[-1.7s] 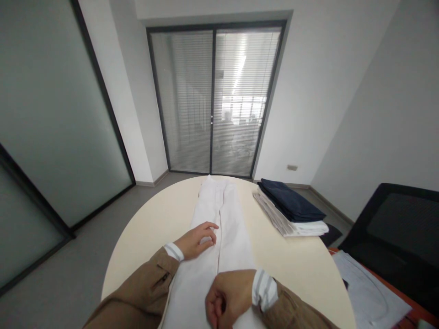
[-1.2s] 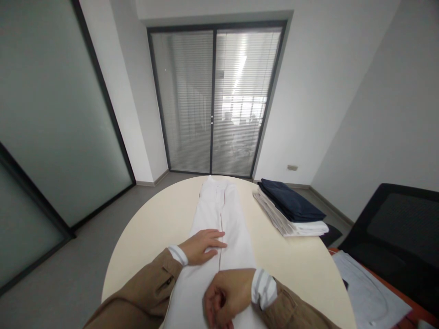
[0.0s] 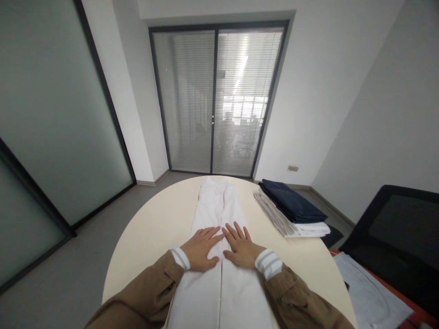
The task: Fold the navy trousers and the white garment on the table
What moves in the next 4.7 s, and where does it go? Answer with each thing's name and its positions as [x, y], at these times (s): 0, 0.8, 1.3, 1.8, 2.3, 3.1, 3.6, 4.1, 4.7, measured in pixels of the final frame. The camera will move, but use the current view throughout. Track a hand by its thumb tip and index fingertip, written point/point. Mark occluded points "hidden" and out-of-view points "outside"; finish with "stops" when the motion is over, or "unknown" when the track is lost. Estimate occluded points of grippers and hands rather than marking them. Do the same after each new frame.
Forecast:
white shirt: [222, 256] [221, 255] [221, 256] [223, 257] [223, 249] [223, 249] [223, 249] [221, 242] [222, 239]
left hand: [216, 262]/[226, 235] [222, 258]/[220, 230] [219, 249]/[214, 225] [219, 252]/[218, 229] [218, 238]/[214, 224] [209, 213]/[208, 204] [208, 209]/[206, 200] [201, 204]/[200, 200] [206, 195]/[207, 196]
right hand: [224, 254]/[223, 230] [224, 274]/[219, 267] [221, 277]/[217, 269] [229, 271]/[226, 270] [229, 255]/[223, 249] [231, 218]/[228, 213] [231, 209]/[228, 208] [236, 203]/[237, 200] [233, 195]/[236, 197]

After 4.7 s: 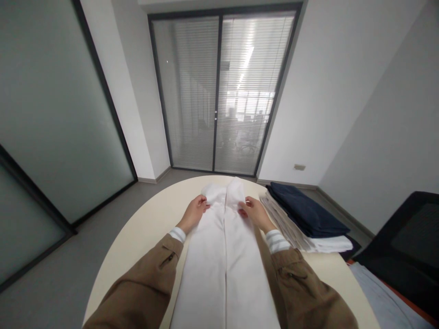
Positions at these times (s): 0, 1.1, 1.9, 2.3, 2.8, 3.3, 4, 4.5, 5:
white shirt: [224, 251] [228, 278] [229, 252] [231, 254] [232, 261] [230, 264] [229, 265] [229, 258] [231, 253]
left hand: [207, 202]/[207, 202] [193, 254]/[197, 258] [205, 238]/[208, 230] [203, 256]/[207, 251] [193, 248]/[202, 263] [197, 233]/[193, 226] [205, 240]/[197, 223] [207, 261]/[200, 223] [204, 242]/[202, 225]
right hand: [238, 203]/[242, 205] [265, 271]/[252, 256] [248, 240]/[243, 228] [256, 251]/[254, 245] [273, 245]/[274, 266] [253, 244]/[253, 237] [253, 243]/[254, 228] [254, 243]/[254, 229] [259, 238]/[258, 229]

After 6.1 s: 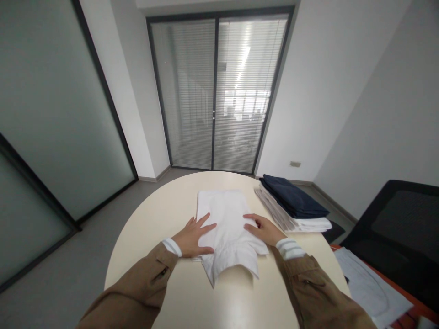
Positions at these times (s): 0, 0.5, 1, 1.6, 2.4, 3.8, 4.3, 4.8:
white shirt: [227, 229] [225, 223] [222, 216] [223, 214] [223, 215] [226, 211] stops
left hand: [212, 254]/[216, 225] [208, 239]/[210, 216] [207, 223]/[207, 215] [206, 220]/[207, 216] [211, 236]/[210, 214] [204, 222]/[202, 221] [203, 224]/[203, 223] [210, 231]/[208, 225]
right hand: [246, 227]/[243, 218] [243, 235]/[238, 218] [241, 229]/[238, 219] [246, 220]/[242, 210] [244, 226]/[249, 203] [249, 214]/[250, 211] [252, 215]/[251, 215] [248, 230]/[243, 221]

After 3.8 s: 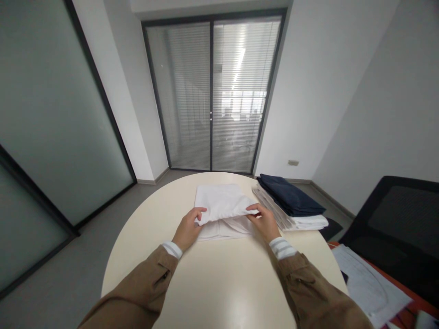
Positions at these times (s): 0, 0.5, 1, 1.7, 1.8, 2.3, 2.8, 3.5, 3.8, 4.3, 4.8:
white shirt: [223, 211] [223, 211] [220, 211] [219, 211] [220, 211] [222, 220] [222, 223] [220, 229] [220, 230] [220, 231] [221, 237]
left hand: [202, 223]/[199, 222] [200, 225]/[200, 224] [207, 232]/[205, 226] [205, 234]/[207, 235] [208, 234]/[208, 233] [208, 241]/[213, 238] [210, 224]/[213, 221] [199, 222]/[195, 213] [196, 223]/[193, 217] [194, 226]/[195, 218] [198, 230]/[198, 224]
right hand: [246, 213]/[247, 211] [249, 215]/[248, 214] [245, 230]/[240, 221] [239, 236]/[229, 224] [238, 235]/[229, 228] [237, 231]/[232, 227] [230, 247]/[224, 227] [233, 230]/[233, 214] [240, 221]/[238, 213] [243, 222]/[240, 212] [242, 226]/[239, 216]

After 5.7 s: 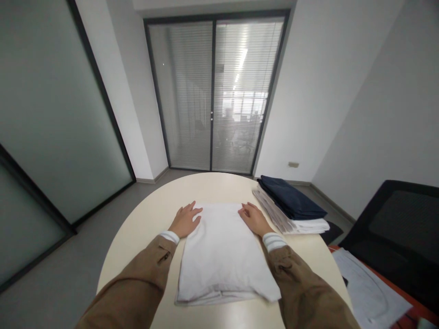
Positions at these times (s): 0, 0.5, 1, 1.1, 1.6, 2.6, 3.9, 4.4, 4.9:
white shirt: [223, 250] [220, 250] [222, 253] [223, 252] [226, 237] [226, 231] [224, 237] stops
left hand: [199, 218]/[202, 210] [195, 209]/[192, 200] [197, 209]/[194, 203] [201, 211]/[197, 206] [206, 218]/[205, 209] [203, 219]/[203, 213] [198, 219]/[197, 216] [217, 232]/[218, 215] [210, 225]/[206, 212]
right hand: [240, 211]/[239, 213] [241, 210]/[241, 207] [245, 207]/[246, 199] [246, 206]/[245, 199] [244, 208]/[243, 201] [244, 221]/[240, 213] [246, 211]/[242, 208] [241, 213]/[240, 208] [218, 231]/[218, 215]

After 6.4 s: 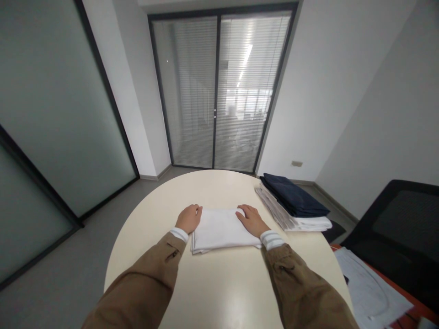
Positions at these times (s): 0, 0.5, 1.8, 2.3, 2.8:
white shirt: [224, 229] [224, 229] [223, 228] [225, 223] [225, 219]
left hand: [201, 207]/[200, 214] [220, 220]/[221, 210] [207, 208]/[202, 206] [198, 199]/[201, 199] [192, 198]/[198, 197]
right hand: [238, 213]/[238, 208] [231, 217]/[227, 209] [225, 223]/[236, 204] [242, 210]/[241, 208] [245, 211]/[244, 202]

